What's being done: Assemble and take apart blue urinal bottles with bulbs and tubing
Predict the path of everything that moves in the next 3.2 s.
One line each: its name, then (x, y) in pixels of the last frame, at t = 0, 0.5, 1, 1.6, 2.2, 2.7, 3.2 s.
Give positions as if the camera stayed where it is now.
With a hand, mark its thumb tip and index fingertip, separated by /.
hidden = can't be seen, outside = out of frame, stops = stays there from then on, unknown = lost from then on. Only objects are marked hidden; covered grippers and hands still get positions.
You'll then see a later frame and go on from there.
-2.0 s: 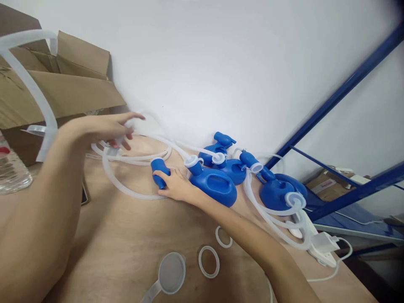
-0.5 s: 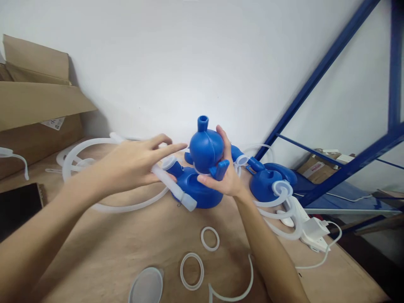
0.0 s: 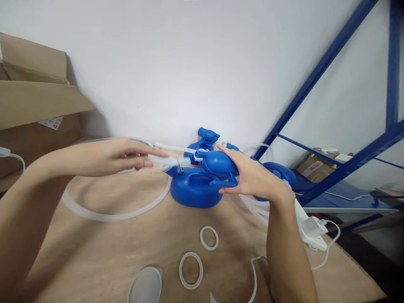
long white corrugated tube: (120, 181) (113, 171) (99, 163) (104, 162) (94, 162) (97, 159) (98, 157)
small wire hose clamp: (179, 165) (179, 153) (176, 152) (174, 160) (165, 157) (173, 157) hidden
left hand: (152, 166)/(156, 154) (164, 153)/(173, 145) (175, 153)/(180, 143) (176, 155)/(167, 163) (161, 152)/(161, 154) (172, 157)/(170, 158) (182, 159)/(173, 162)
right hand: (218, 190)/(214, 144) (216, 176)/(217, 139) (208, 191)/(213, 136) (210, 182)/(204, 146) (215, 179)/(214, 143) (210, 181)/(209, 149) (212, 195)/(222, 153)

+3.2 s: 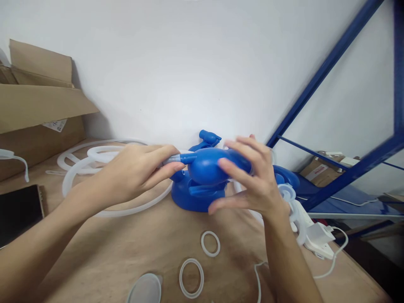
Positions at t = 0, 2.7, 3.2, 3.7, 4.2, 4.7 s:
blue bulb-shaped urinal receiver: (215, 166) (218, 197) (236, 180) (228, 175) (226, 166) (233, 167)
long white corrugated tube: (98, 162) (116, 163) (126, 164) (113, 165) (116, 164) (117, 166)
left hand: (183, 164)/(173, 166) (176, 197)/(166, 223) (186, 191)/(179, 201) (189, 188)/(180, 187) (198, 178)/(192, 173) (195, 173)/(197, 177)
right hand: (212, 201)/(223, 158) (238, 219)/(244, 231) (243, 186)/(256, 187) (247, 164)/(252, 163) (239, 149)/(239, 152) (249, 151)/(250, 154)

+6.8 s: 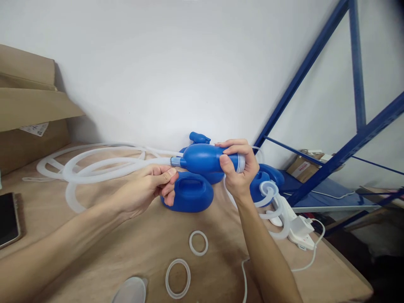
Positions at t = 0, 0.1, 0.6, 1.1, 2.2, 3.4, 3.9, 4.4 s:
blue bulb-shaped urinal receiver: (207, 159) (207, 160) (210, 163) (209, 162) (212, 162) (208, 161) (183, 150) (195, 159)
long white corrugated tube: (101, 167) (101, 167) (108, 166) (93, 166) (90, 167) (86, 166) (110, 172) (123, 171)
small wire hose clamp: (172, 163) (172, 165) (178, 169) (175, 162) (173, 158) (170, 169) hidden hidden
left hand: (185, 176)/(167, 187) (182, 182)/(166, 188) (184, 175)/(180, 189) (176, 166)/(165, 181) (174, 162)/(166, 177) (177, 178)/(172, 153) (175, 157)/(171, 173) (192, 165)/(176, 179)
right hand: (220, 155)/(223, 154) (217, 161)/(221, 155) (216, 172)/(222, 159) (209, 178)/(217, 173) (218, 175)/(223, 172) (217, 166)/(219, 159) (197, 192)/(189, 168) (188, 183)/(201, 181)

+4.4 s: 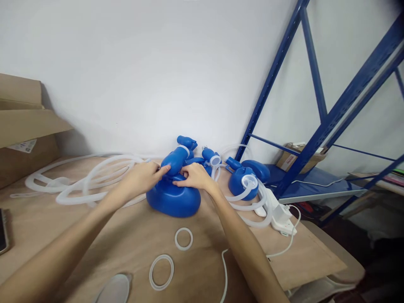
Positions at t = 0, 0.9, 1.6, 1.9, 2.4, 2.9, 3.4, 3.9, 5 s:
blue bulb-shaped urinal receiver: (175, 160) (193, 157) (192, 158) (192, 158) (187, 157) (186, 153) stops
long white corrugated tube: (104, 177) (122, 175) (107, 168) stops
blue urinal bottle: (174, 197) (191, 185) (183, 183) (193, 184) (186, 181) (184, 168) (178, 174) stops
blue urinal bottle: (174, 151) (174, 151) (174, 151) (173, 139) (173, 126) (136, 193) (126, 210) hidden (125, 220)
blue bulb-shaped urinal receiver: (187, 142) (187, 142) (187, 142) (187, 142) (182, 110) (155, 155) (146, 177) hidden (152, 186)
small white plastic ring: (184, 239) (184, 239) (184, 239) (184, 239) (184, 239) (184, 239) (184, 235) (173, 183) (178, 194)
small wire hose clamp: hidden (181, 155) (181, 155) (181, 155) (174, 159) (172, 157) stops
left hand: (171, 166)/(157, 180) (136, 168)/(133, 163) (167, 133)/(164, 136) unknown
right hand: (172, 184)/(184, 181) (195, 174)/(199, 172) (186, 172)/(193, 172) (192, 177)/(203, 175) (184, 174)/(190, 171) (184, 170)/(190, 163) (181, 250)/(174, 228) (172, 188)/(166, 175) (167, 168)/(161, 170)

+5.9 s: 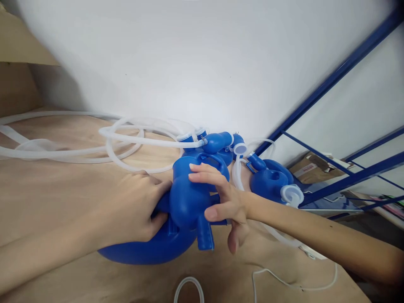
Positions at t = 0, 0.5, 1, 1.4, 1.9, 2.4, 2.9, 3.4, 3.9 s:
blue urinal bottle: (148, 236) (149, 233) (147, 245) (143, 253) (139, 244) (136, 225) (136, 224) (157, 245) (157, 245)
blue bulb-shaped urinal receiver: (190, 196) (186, 192) (189, 181) (191, 178) (188, 174) (176, 162) (173, 161) (177, 163) (176, 160)
small white plastic ring: hidden hidden (226, 212) (226, 211) (221, 200) (210, 183) (211, 186) (240, 199) (240, 199)
large white plastic ring: (189, 292) (189, 292) (189, 292) (189, 283) (182, 290) (172, 299) (172, 299) (179, 267) (210, 182)
translucent cap with strap: outside outside outside outside outside (254, 232) (204, 228) (206, 231) (208, 236)
left hand: (159, 210)/(167, 201) (159, 208)/(168, 203) (162, 202)/(164, 195) (162, 195)/(175, 164) (160, 188)/(171, 152) (153, 177)/(160, 143) (152, 176)/(158, 138) (202, 158)/(166, 138) (191, 155)/(171, 142)

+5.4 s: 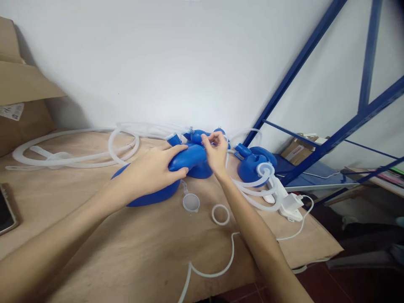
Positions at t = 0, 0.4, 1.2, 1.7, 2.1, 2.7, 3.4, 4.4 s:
blue bulb-shaped urinal receiver: (188, 157) (187, 161) (181, 148) (178, 142) (171, 139) (161, 167) (166, 141) (149, 140)
large white plastic ring: (220, 215) (234, 221) (212, 141) (206, 136) (208, 139) (203, 174) (201, 137) (170, 139)
left hand: (185, 170)/(187, 148) (187, 171)/(190, 148) (180, 160)/(187, 132) (180, 154)/(182, 125) (165, 153)/(175, 115) (159, 178)/(172, 146) (172, 158)/(170, 126) (153, 148)/(149, 130)
right hand: (206, 132)/(212, 140) (234, 233)/(220, 213) (207, 129)/(199, 127) (216, 120)/(192, 118) (204, 159)/(202, 118) (199, 196)/(194, 168) (198, 150)/(189, 125) (190, 213)/(181, 199)

